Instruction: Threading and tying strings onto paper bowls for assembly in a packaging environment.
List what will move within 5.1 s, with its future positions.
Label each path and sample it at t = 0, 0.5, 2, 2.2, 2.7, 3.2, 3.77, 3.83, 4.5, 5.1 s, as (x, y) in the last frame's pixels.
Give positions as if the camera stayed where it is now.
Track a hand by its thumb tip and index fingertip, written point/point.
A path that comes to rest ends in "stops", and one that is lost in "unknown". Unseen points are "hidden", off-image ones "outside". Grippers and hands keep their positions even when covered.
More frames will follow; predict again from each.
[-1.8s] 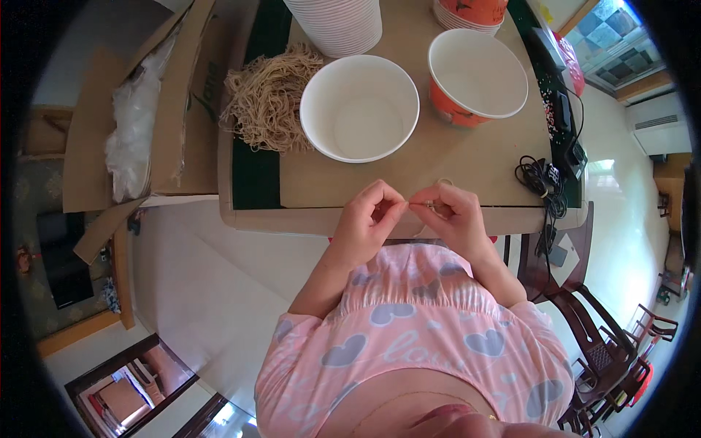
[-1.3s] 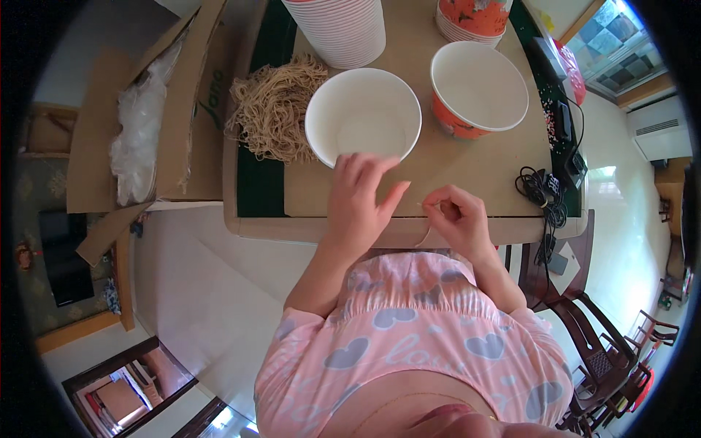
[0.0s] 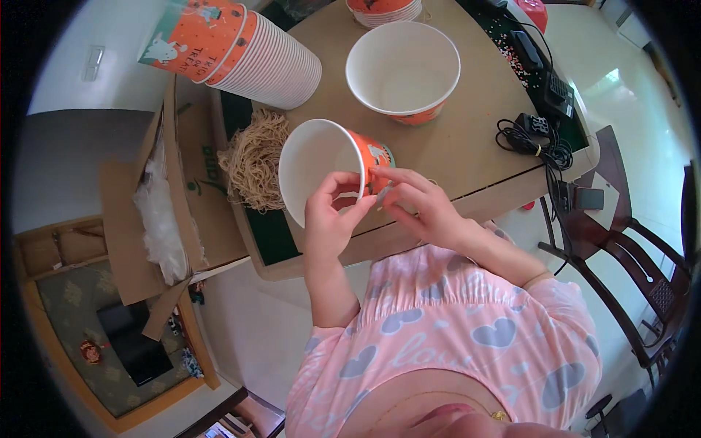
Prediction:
orange paper bowl with white interior: (329, 173) (332, 167) (328, 166) (330, 166) (336, 163) (348, 162) (346, 170) stops
piece of tan twine: (429, 183) (422, 230) (422, 235) (421, 232) (414, 211) (386, 185) (410, 179) (411, 178) (410, 174) (400, 176)
left hand: (371, 196)/(361, 179) (375, 189)/(370, 170) (378, 188)/(375, 163) (379, 186)/(377, 163) (377, 165)/(377, 165) (378, 161)/(384, 161) (390, 176)/(389, 159) (393, 180)/(395, 163) (400, 174)/(396, 169) (379, 175)/(382, 163)
right hand: (389, 208)/(392, 204) (394, 198)/(397, 193) (382, 175)/(389, 168) (384, 175)/(389, 168) (401, 172)/(401, 163) (370, 243)/(359, 235) (425, 173)/(422, 168) (425, 174)/(421, 168) (416, 172)/(416, 173) (434, 156)/(428, 152)

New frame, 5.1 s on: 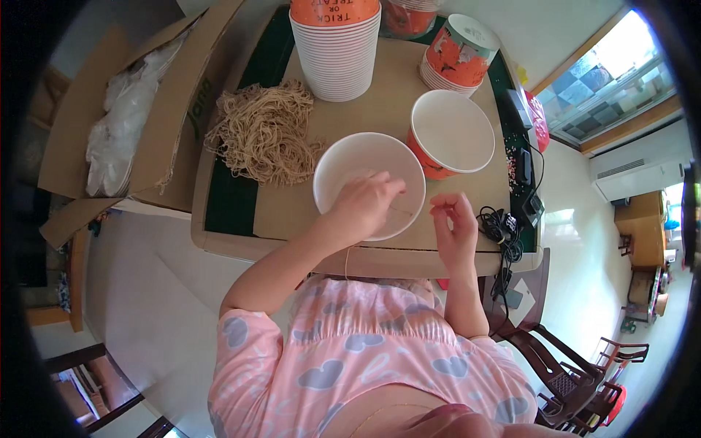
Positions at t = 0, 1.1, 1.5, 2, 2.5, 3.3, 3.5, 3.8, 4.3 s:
piece of tan twine: (401, 211) (384, 236) (381, 243) (384, 243) (381, 245) (415, 211) (412, 236) (407, 225) (401, 209)
left hand: (384, 201)/(391, 193) (343, 176)/(337, 172) (372, 198)/(375, 191) (332, 185)/(334, 178) (399, 206)/(407, 198) (375, 196)/(363, 208) (409, 206)/(406, 219) (399, 211)/(395, 222) (395, 197)/(397, 194)
right hand: (437, 209)/(436, 203) (403, 200)/(407, 196) (401, 194)/(404, 192) (405, 187)/(407, 177) (405, 221)/(408, 214) (454, 231)/(458, 233) (416, 267)/(418, 265) (411, 214)/(410, 199) (398, 193)/(401, 190)

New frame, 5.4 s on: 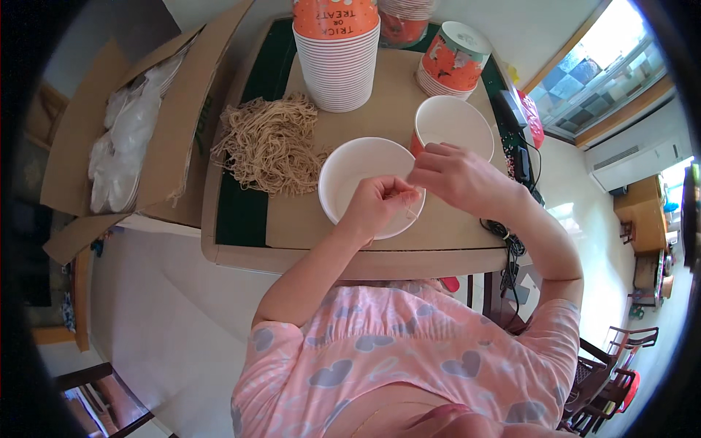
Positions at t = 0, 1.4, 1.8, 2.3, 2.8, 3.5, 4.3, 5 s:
piece of tan twine: (411, 208) (402, 205) (402, 220) (398, 222) (400, 217) (394, 210) stops
left hand: (419, 194)/(414, 196) (400, 213)/(400, 201) (390, 215)/(386, 212) (374, 218)/(391, 219) (393, 213)/(390, 215) (390, 197)/(390, 207) (387, 204)/(391, 206) (389, 203)/(390, 206)
right hand: (432, 188)/(418, 177) (413, 204)/(413, 198) (411, 199)/(410, 196) (408, 211)/(408, 207) (405, 212)/(409, 208) (399, 214)/(407, 205) stops

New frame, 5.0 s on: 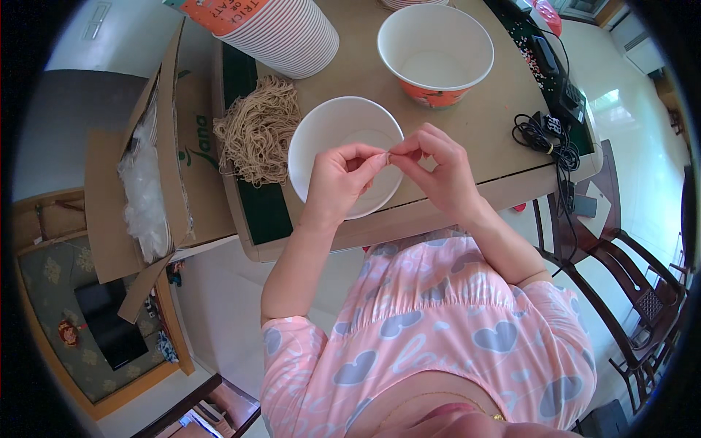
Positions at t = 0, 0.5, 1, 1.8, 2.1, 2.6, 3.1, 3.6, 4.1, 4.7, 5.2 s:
orange paper bowl with white interior: (346, 157) (346, 157) (351, 164) (350, 165) (350, 167) (348, 167) (347, 166) (338, 171) (332, 171) (338, 135) (346, 133)
piece of tan twine: (388, 158) (380, 163) (369, 158) (371, 166) (369, 166) (364, 167) (383, 173) (391, 179) (359, 209) (280, 149) (332, 185)
left hand: (383, 157)/(387, 159) (365, 162)/(367, 161) (362, 161)/(362, 160) (360, 167)/(363, 166) (360, 167)/(361, 159) (351, 162)/(349, 163) (372, 184)/(369, 184) (376, 186)/(379, 197) (333, 147)/(346, 165) (271, 175)/(291, 177) (333, 210)/(347, 214)
right hand: (399, 161)/(400, 153) (389, 172)/(390, 152) (384, 171)/(381, 157) (387, 170)/(391, 163) (384, 169)/(384, 162) (384, 173)/(383, 170) (395, 170)/(396, 164) (398, 175)/(401, 168) (377, 149)/(379, 127) (344, 140)/(326, 124) (433, 174)/(421, 166)

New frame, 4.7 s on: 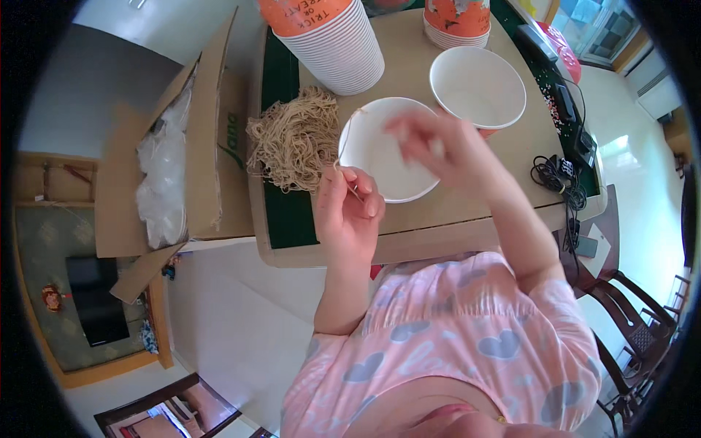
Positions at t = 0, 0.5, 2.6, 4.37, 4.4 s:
orange paper bowl with white interior: (391, 150) (399, 149) (422, 135) (407, 126) (407, 127)
piece of tan twine: (343, 151) (374, 196) (412, 187) (434, 185) (434, 184)
left hand: (329, 173)/(349, 179) (377, 218)/(389, 224) (446, 218)/(454, 192) (428, 161)/(427, 156) (428, 161)/(427, 155)
right hand: (401, 155)/(386, 137) (463, 201)/(453, 192) (454, 198)/(461, 185) (443, 168)/(449, 158) (443, 166)/(448, 155)

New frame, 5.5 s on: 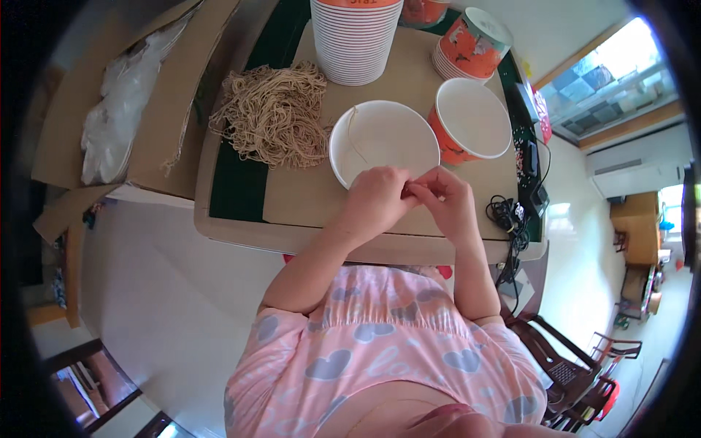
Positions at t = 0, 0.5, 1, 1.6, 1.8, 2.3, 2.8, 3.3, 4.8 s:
orange paper bowl with white interior: (384, 149) (383, 156) (385, 155) (386, 153) (387, 149) (379, 155) (355, 159) (350, 163) (349, 163)
piece of tan twine: (360, 153) (360, 163) (415, 197) (414, 193) (414, 190) (350, 153) (397, 173) (388, 178) (384, 175)
left hand: (416, 200)/(406, 188) (409, 206)/(398, 202) (401, 191)/(402, 190) (384, 192)/(394, 195) (399, 195)/(409, 194) (410, 187)/(405, 187) (396, 164)/(399, 173) (383, 179)/(384, 178) (380, 178)/(382, 171)
right hand: (414, 187)/(416, 185) (420, 195)/(422, 194) (423, 182)/(423, 181) (427, 175)/(429, 179) (426, 174)/(427, 177) (414, 178)/(414, 179) (406, 178)/(408, 172) (396, 181)/(395, 175) (390, 181)/(394, 178)

